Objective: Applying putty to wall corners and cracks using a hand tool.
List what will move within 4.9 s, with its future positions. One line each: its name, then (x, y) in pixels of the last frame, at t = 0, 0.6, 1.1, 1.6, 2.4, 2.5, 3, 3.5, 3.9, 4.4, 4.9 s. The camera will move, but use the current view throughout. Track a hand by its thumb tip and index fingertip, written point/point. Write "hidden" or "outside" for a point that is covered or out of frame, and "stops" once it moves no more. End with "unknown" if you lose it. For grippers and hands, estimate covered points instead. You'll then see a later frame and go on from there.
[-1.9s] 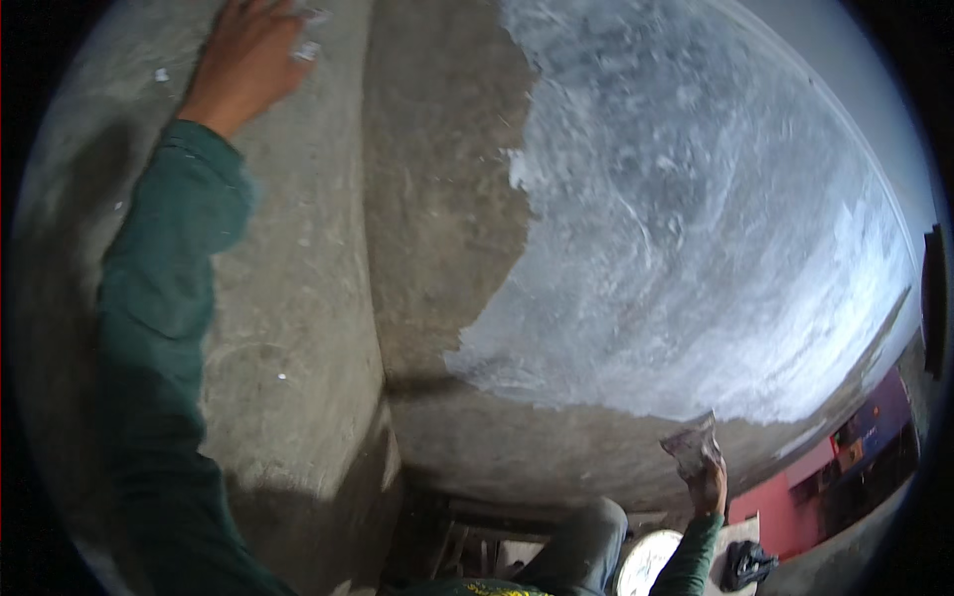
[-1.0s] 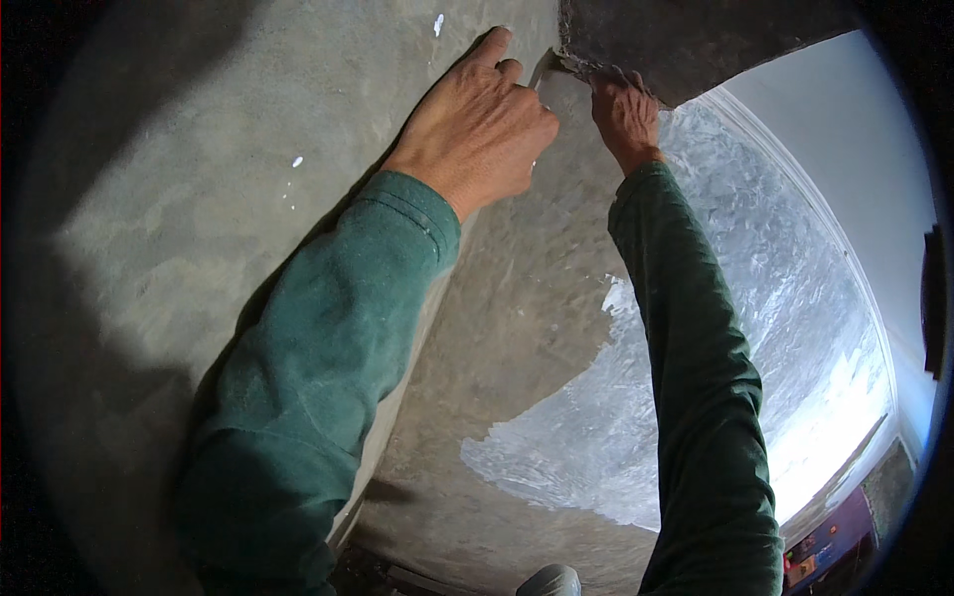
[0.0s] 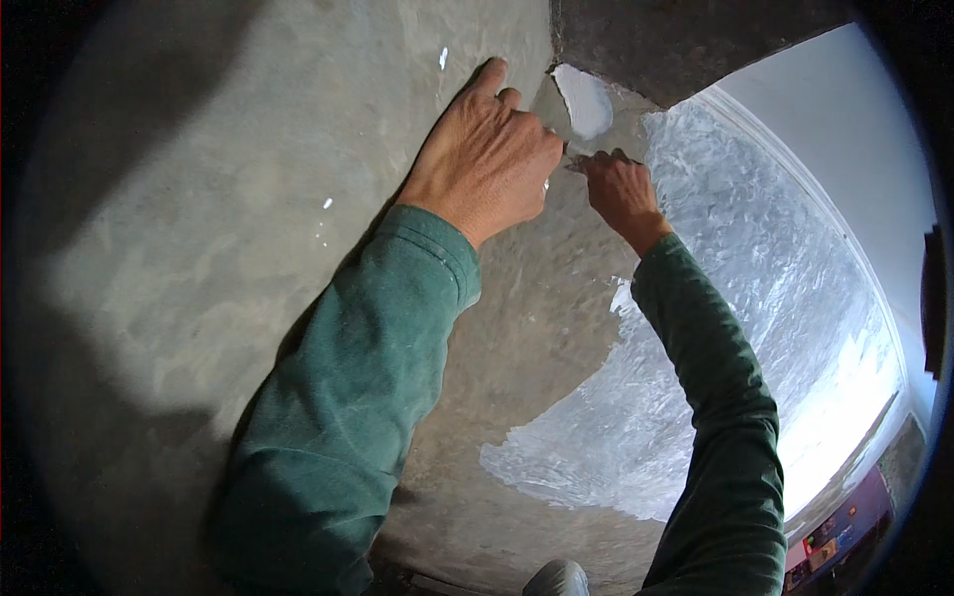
wide metal putty scraper: (578, 161) (567, 74) (552, 101) (566, 72) (610, 97) (610, 105) (598, 99) (553, 98) (556, 85) (532, 154) (561, 75)
left hand: (520, 160)/(511, 148) (514, 162)/(507, 151) (517, 161)/(508, 153) (521, 168)/(511, 153) (519, 167)/(507, 152) (521, 166)/(508, 152) (520, 168)/(509, 155) (515, 164)/(506, 154) (508, 164)/(506, 146) (499, 161)/(506, 136) (516, 144)/(533, 118)
right hand: (587, 163)/(591, 154) (589, 82)/(589, 84) (579, 108)/(572, 104) (581, 84)/(573, 74) (619, 116)/(613, 103) (623, 120)/(617, 109) (606, 117)/(604, 112) (583, 102)/(575, 95) (576, 94)/(568, 90) (530, 171)/(532, 169) (578, 82)/(569, 75)

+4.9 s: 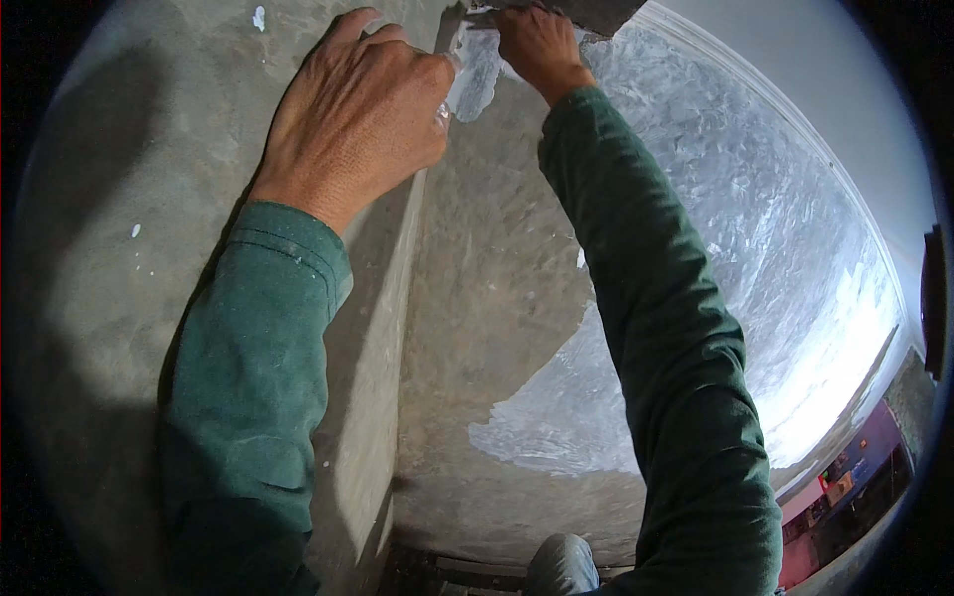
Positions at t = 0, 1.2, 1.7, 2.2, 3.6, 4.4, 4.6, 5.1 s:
wide metal putty scraper: (483, 18) (456, 121) (530, 60) (531, 107) (490, 45) (469, 62) (474, 64) (468, 95)
small putty-smeared knife: (444, 112) (438, 107) (451, 108) (450, 106) (448, 68) (434, 82) (431, 85) (443, 70)
left hand: (416, 94)/(432, 61) (416, 87)/(416, 78) (420, 92)/(405, 95) (422, 90)/(411, 87) (446, 66)/(444, 31) (434, 67)/(447, 20) (423, 69)/(435, 23) (458, 67)/(454, 20)
right hand: (503, 22)/(493, 17) (474, 124)/(468, 122) (561, 75)/(560, 67) (547, 118)/(530, 102) (520, 49)/(517, 42) (488, 59)/(473, 41) (501, 59)/(489, 48) (507, 28)/(505, 27)

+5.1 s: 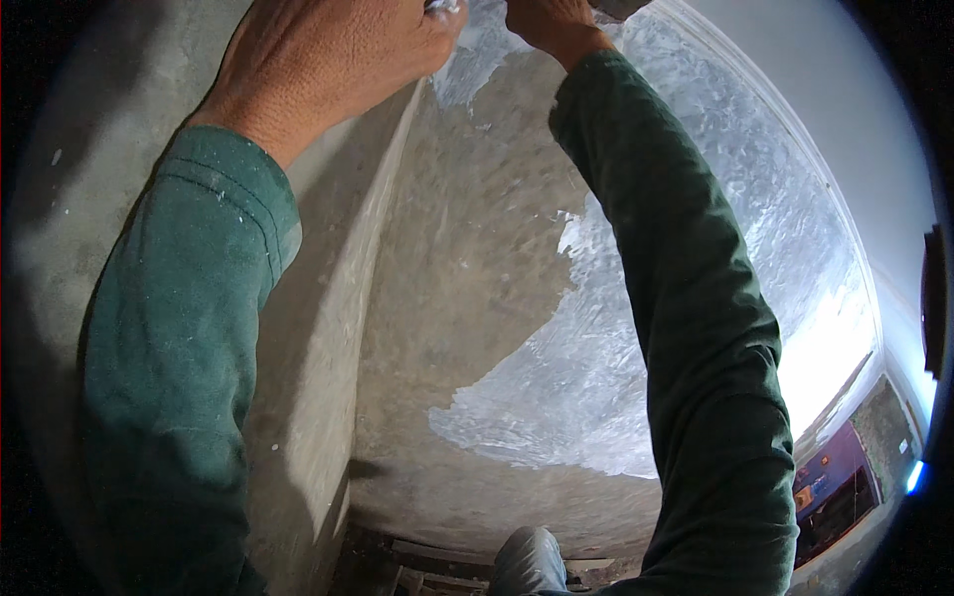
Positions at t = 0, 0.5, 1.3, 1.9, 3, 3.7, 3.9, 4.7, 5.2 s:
wide metal putty scraper: (462, 60) (451, 91) (457, 64) (530, 8) (568, 41) (603, 38) (604, 30) (598, 29) (625, 67)
small putty-smeared knife: (444, 6) hidden hidden (454, 7) hidden (461, 3) (455, 5) (465, 11) (465, 10)
left hand: (463, 3)/outside outside outside outside outside outside outside outside outside
right hand: outside (483, 91)/(463, 85) (491, 75)/(493, 66) (562, 25)/(552, 18) (581, 53)/(579, 37) (625, 55)/(611, 40) (624, 48)/(614, 35) (615, 47)/(596, 28) (650, 83)/(643, 64)

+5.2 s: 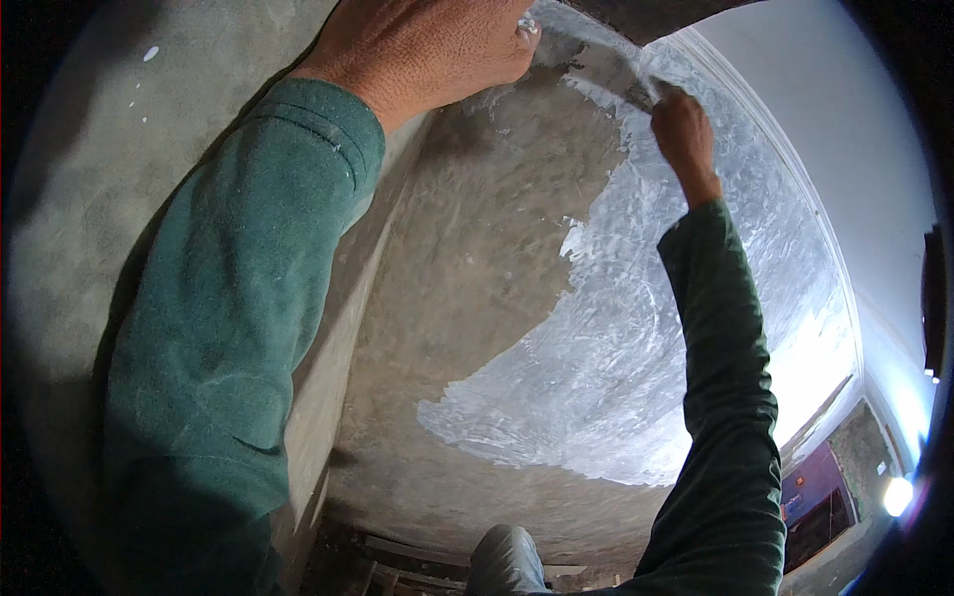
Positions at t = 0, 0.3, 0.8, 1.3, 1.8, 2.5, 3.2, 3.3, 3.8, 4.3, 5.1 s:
wide metal putty scraper: (638, 89) (582, 106) (541, 97) (513, 102) (494, 166) (522, 117) (560, 165) (557, 182) (594, 132) (621, 100) (582, 153)
right hand: (660, 106)/(655, 88) (591, 122)/(587, 114) (560, 114)/(555, 107) (546, 115)/(532, 104) (514, 168)/(503, 159) (546, 130)/(529, 121) (581, 190)/(575, 165) (575, 213)/(567, 185) (619, 164)/(621, 161) (629, 120)/(632, 114) (599, 168)/(577, 158)

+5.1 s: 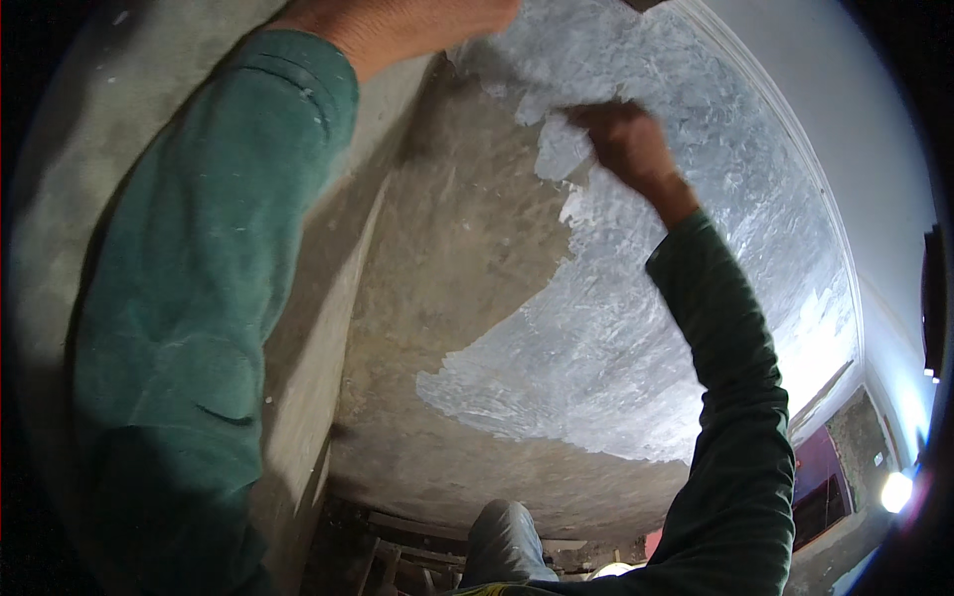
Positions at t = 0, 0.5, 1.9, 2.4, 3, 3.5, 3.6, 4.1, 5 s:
wide metal putty scraper: (581, 116) (635, 197) (592, 105) (554, 90) (484, 40) (492, 33) (494, 31) (503, 24) (474, 40)
right hand: (599, 132)/(576, 121) (654, 205)/(640, 184) (603, 140)/(602, 132) (568, 111)/(556, 93) (504, 17)/(500, 21) outside/(490, 4) outside (529, 9)/(513, 7) (493, 36)/(490, 32)

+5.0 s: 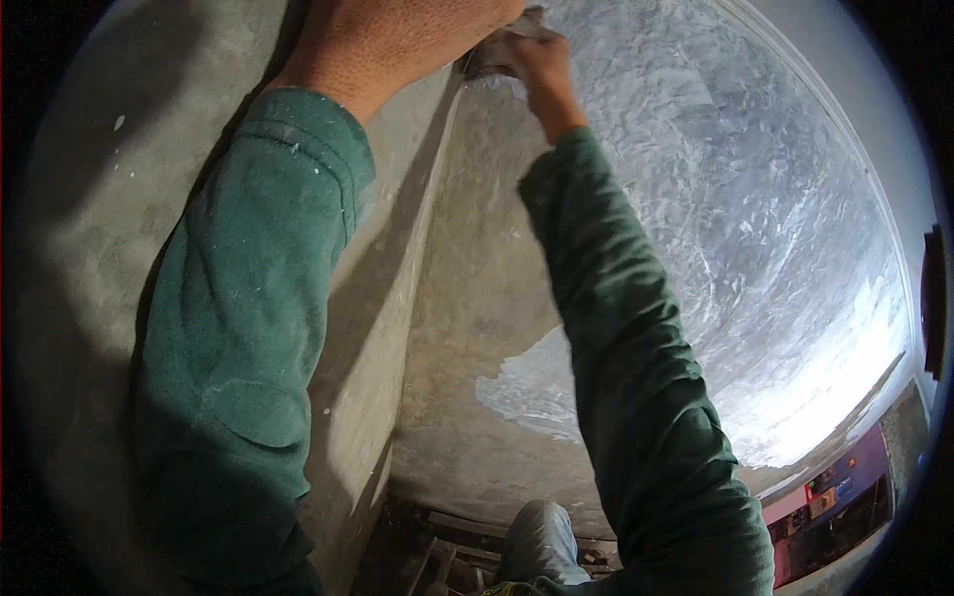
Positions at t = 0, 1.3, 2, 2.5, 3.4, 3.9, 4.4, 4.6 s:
wide metal putty scraper: (498, 48) (505, 56) (507, 51) outside (503, 55) (554, 120) (572, 51) (510, 177)
right hand: (516, 41)/(513, 37) (536, 63)/(512, 50) (547, 64)/(532, 50) (579, 1)/outside (515, 71)/(510, 60) (579, 147)/(565, 124) (581, 84)/(578, 77) (533, 169)/(521, 158)

